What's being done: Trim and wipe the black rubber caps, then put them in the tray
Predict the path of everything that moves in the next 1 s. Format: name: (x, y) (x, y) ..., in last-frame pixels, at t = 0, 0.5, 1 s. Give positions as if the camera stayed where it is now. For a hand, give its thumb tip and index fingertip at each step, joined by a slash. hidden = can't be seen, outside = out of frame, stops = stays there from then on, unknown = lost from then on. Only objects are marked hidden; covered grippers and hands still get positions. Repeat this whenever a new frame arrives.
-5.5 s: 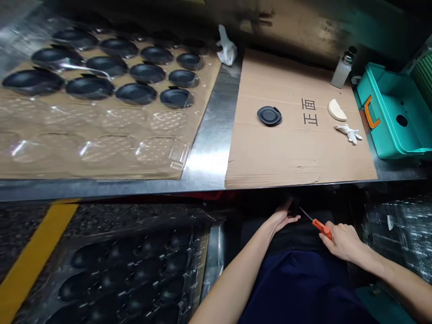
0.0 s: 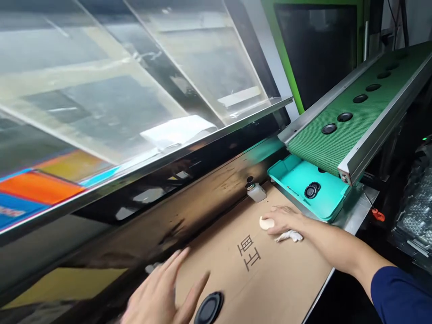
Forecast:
cream half-round sponge: (267, 222) (266, 218) (265, 213)
black rubber cap: (329, 129) (327, 127) (240, 239)
left hand: (219, 253)/(207, 229) (332, 126)/(324, 124) (242, 230)/(238, 226)

